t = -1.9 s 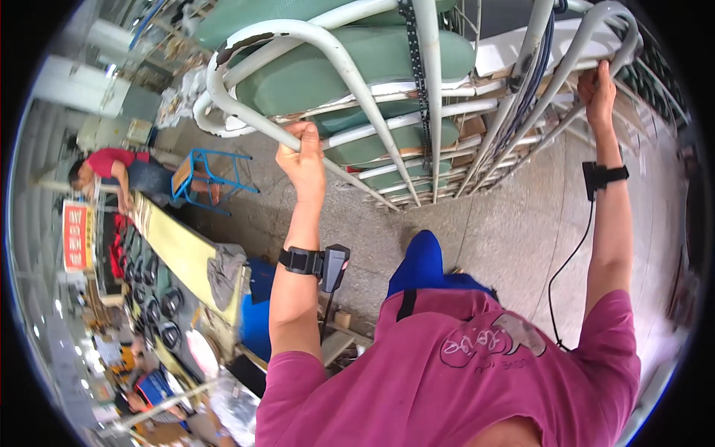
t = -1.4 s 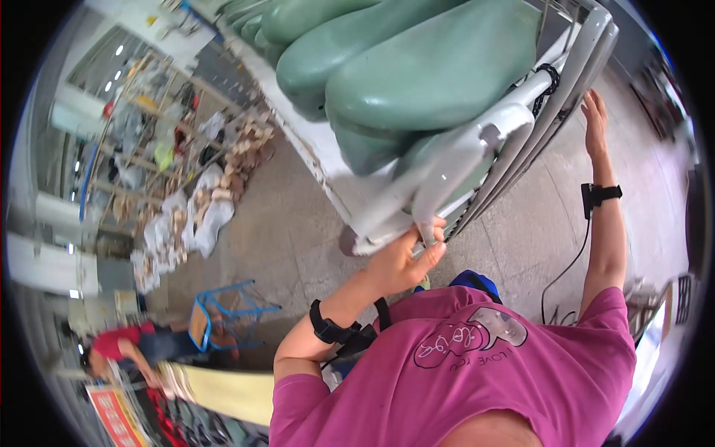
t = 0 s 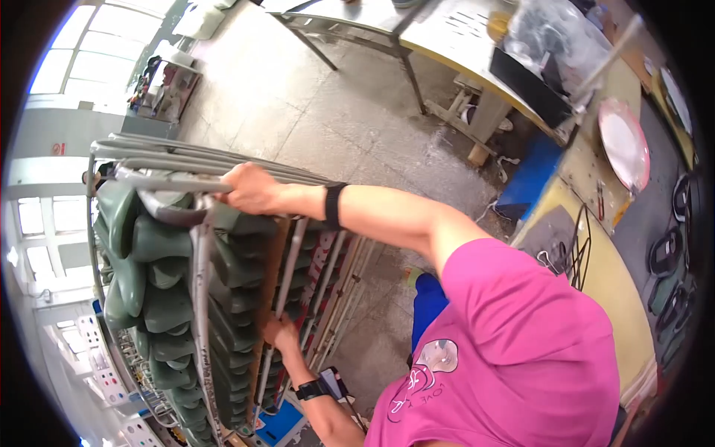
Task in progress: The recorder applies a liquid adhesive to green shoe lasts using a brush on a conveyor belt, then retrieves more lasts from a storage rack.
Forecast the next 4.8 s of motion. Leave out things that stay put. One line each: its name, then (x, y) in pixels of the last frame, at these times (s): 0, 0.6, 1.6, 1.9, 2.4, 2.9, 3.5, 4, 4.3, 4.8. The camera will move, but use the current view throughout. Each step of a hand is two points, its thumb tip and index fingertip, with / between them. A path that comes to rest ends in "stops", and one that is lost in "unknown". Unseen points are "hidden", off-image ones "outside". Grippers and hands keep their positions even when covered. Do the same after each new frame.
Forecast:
metal rack of shoe lasts: (229, 285) (233, 272) (243, 311) (240, 289) (242, 308) (244, 300) (241, 281) (258, 278) (259, 271) (259, 271)
green shoe last: hidden hidden (139, 295) (139, 295) (139, 295) (139, 295) (143, 282) (160, 385) (424, 433) (576, 322)
left hand: (283, 309)/(273, 311) (288, 281)/(281, 287) (313, 344)/(306, 342) (310, 337)/(298, 334) (330, 348)/(320, 346) (332, 347)/(328, 347) (333, 344)/(325, 344) (325, 352)/(316, 352) (325, 374)/(316, 368) (526, 351)/(534, 321)
right hand: (219, 193)/(224, 192) (223, 126)/(226, 121) (277, 236)/(279, 232) (265, 234)/(274, 227) (282, 240)/(280, 231) (144, 271)/(143, 250) (139, 289)/(141, 233) (208, 391)/(152, 332) (499, 408)/(486, 421) (589, 322)/(581, 310)

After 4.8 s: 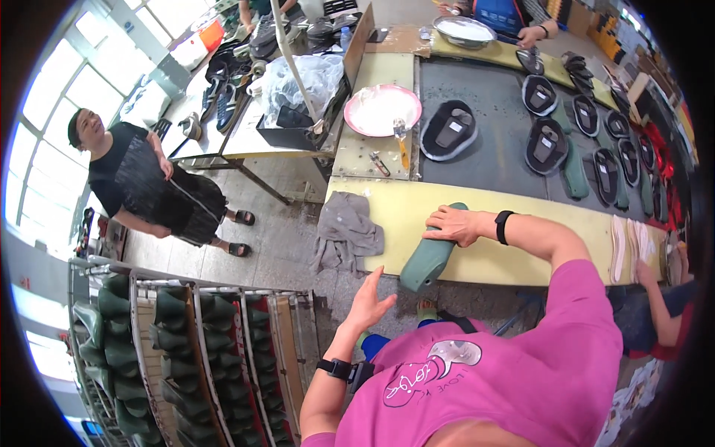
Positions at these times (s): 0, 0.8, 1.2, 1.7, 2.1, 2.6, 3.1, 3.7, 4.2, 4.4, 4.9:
green shoe last: (433, 248) (428, 181) (428, 181) (428, 181) (428, 181) (434, 178) (515, 227) (536, 220) stops
green shoe last: (93, 323) (93, 323) (98, 326) (99, 314) (326, 258) (486, 227) (534, 219) hidden hidden hidden hidden
green shoe last: (93, 351) (93, 351) (93, 351) (93, 351) (93, 351) (93, 351) (93, 351) (93, 351) (93, 351) (90, 342) (97, 312)
left hand: (392, 298)/(378, 269) (322, 344)/(311, 332) (311, 347)/(303, 335) (303, 334)/(298, 319) (338, 311)/(336, 297) (427, 213)/(416, 200) (518, 261)/(510, 236) (396, 292)/(390, 278) (316, 368)/(309, 359) (310, 381)/(305, 371) (246, 356)/(248, 339)
right hand: (456, 240)/(426, 235) (285, 220)/(274, 214) (93, 332)/(98, 314) (89, 331)/(88, 310) (345, 271)/(325, 244) (495, 232)/(478, 226) (539, 216)/(532, 213) (450, 189)/(438, 181) (97, 342)/(92, 314) (95, 346)/(93, 328) (87, 251)/(90, 240)

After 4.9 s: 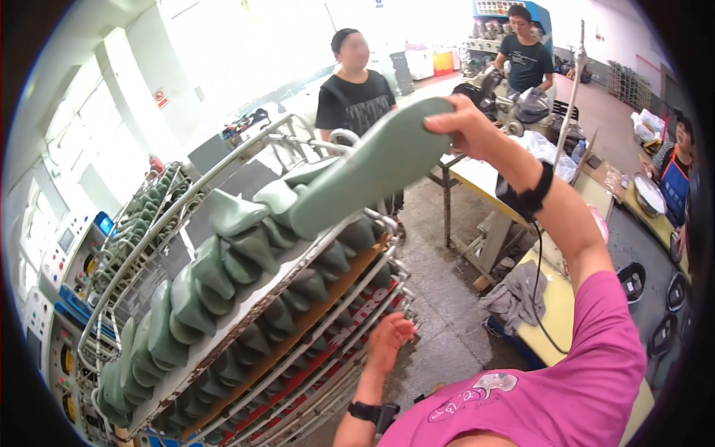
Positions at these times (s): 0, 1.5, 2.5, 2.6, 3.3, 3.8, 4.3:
green shoe last: (371, 168) (384, 402) (455, 383) (472, 385) (518, 355) (551, 316) (607, 325)
green shoe last: (235, 212) (248, 213) (561, 374) (578, 383) (584, 341) stops
yellow-handled glue brush: (587, 259) (587, 259) (587, 259) (587, 259) (587, 259) (587, 266) (664, 314)
left hand: (392, 324)/(403, 314) (388, 412)/(383, 400) (461, 390)/(461, 378) (481, 389)/(480, 378) (532, 350)/(528, 344) (565, 308)/(563, 309) (623, 319)/(618, 320)
right hand: (424, 126)/(414, 122) (231, 228)/(247, 210) (566, 386)/(558, 361) (581, 397)/(575, 374) (591, 319)/(584, 310) (583, 275)/(582, 271) (652, 322)/(657, 317)

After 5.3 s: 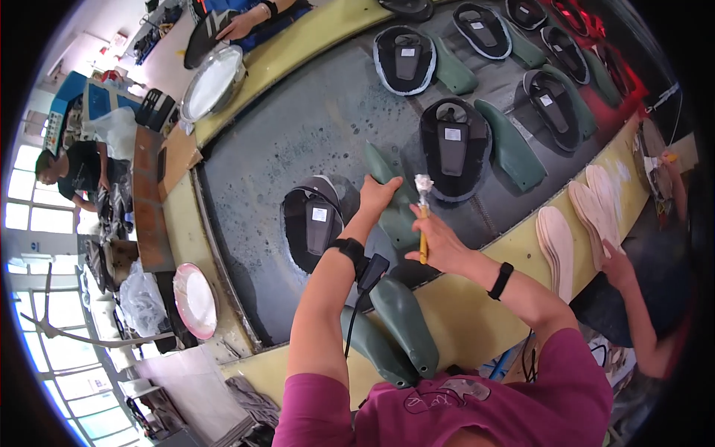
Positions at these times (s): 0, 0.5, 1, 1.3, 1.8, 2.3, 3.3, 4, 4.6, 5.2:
green shoe last: (374, 346) (374, 346) (374, 346) (374, 346) (374, 346) (374, 346) (374, 346) (356, 355) (324, 363) (309, 387)
green shoe last: (391, 199) (366, 166) (344, 107) (387, 90) stops
green shoe last: (315, 373) (315, 373) (315, 373) (303, 373) (309, 388) (365, 329) (449, 195) stops
yellow-handled glue brush: (423, 218) (386, 171) (353, 98) (359, 209) (324, 409) (463, 307) (467, 285) (396, 329) (364, 351) (344, 347)
black shoe upper: (318, 221) (318, 221) (318, 221) (318, 221) (318, 221) (318, 221) (333, 213) (403, 174) stops
left hand: (397, 178)/(382, 179) (308, 314)/(300, 300) (311, 392)/(293, 385) (318, 384)/(293, 365) (308, 397)/(314, 363) (360, 322)/(370, 300) (299, 206)/(307, 221) (373, 349)/(349, 319) (340, 349)/(322, 332) (317, 372)/(319, 342)
right hand: (412, 254)/(419, 230) (382, 195)/(382, 179) (346, 108)/(351, 94) (373, 209)/(367, 198) (347, 381)/(338, 380) (454, 306)/(455, 301) (465, 301)/(466, 295) (394, 345)/(399, 325) (372, 348)/(373, 336) (352, 325)/(352, 326)

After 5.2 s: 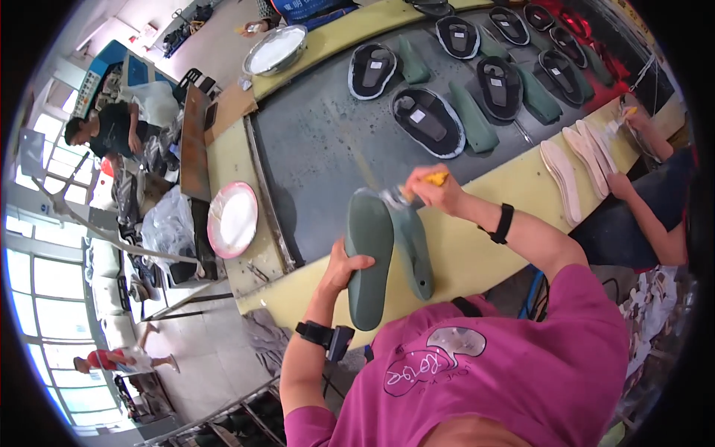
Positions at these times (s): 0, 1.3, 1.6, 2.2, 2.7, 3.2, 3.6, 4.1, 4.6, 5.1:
green shoe last: (369, 257) (351, 115) (351, 115) (351, 115) (351, 115) (351, 115) (351, 115) (351, 115) (351, 115) hidden
green shoe last: (412, 248) (412, 248) (409, 251) (399, 255) (388, 231) (386, 169) (395, 173) (395, 173) (395, 173) hidden
yellow-handled glue brush: (413, 188) (442, 205) (431, 203) (447, 203) (444, 210) (432, 210) (429, 216) (385, 225) (364, 273) (252, 252)
left hand: (370, 258)/(370, 236) (345, 161)/(342, 158) (402, 267)/(388, 233) (398, 255)/(393, 239) (385, 238)/(389, 225) (378, 158)/(372, 154) (348, 174)/(343, 172) (309, 260)/(306, 254) (321, 342)/(319, 336) (334, 413)/(332, 409)
right hand: (413, 190)/(411, 195) (440, 231)/(436, 224) (424, 227)/(420, 217) (444, 211)/(441, 207) (442, 217)/(440, 218) (426, 231)/(423, 225) (416, 232)/(414, 224) (379, 246)/(374, 239) (382, 275)/(371, 276) (272, 247)/(269, 244)

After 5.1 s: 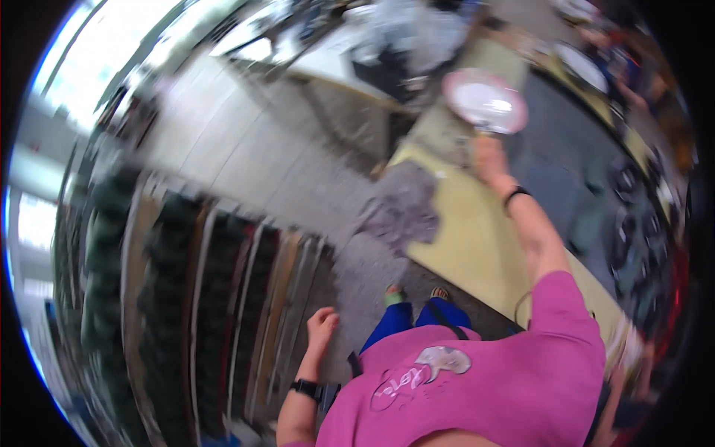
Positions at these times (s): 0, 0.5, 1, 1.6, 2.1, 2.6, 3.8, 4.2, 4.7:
yellow-handled glue brush: (485, 136) (489, 150) (492, 152) stops
green shoe last: hidden (112, 190) (112, 190) (114, 191) (162, 203) (516, 281) (585, 299) stops
green shoe last: hidden (102, 241) (102, 241) (118, 232) (83, 262) (422, 287) (566, 333) stops
left hand: (340, 312)/(339, 305) (326, 316)/(325, 309) (167, 285)/(166, 278) (110, 214)/(109, 214) (80, 284)/(71, 265) (362, 282)/(391, 271) (326, 280)/(330, 261) (176, 344)/(169, 322) (92, 307)/(90, 290)
right hand: (485, 152)/(484, 147) (494, 169)/(485, 147) (428, 134)/(424, 101) (129, 181)/(126, 167) (189, 187)/(208, 150) (525, 290)/(506, 290) (531, 234)/(534, 211) (167, 209)/(154, 176) (129, 192)/(133, 171)

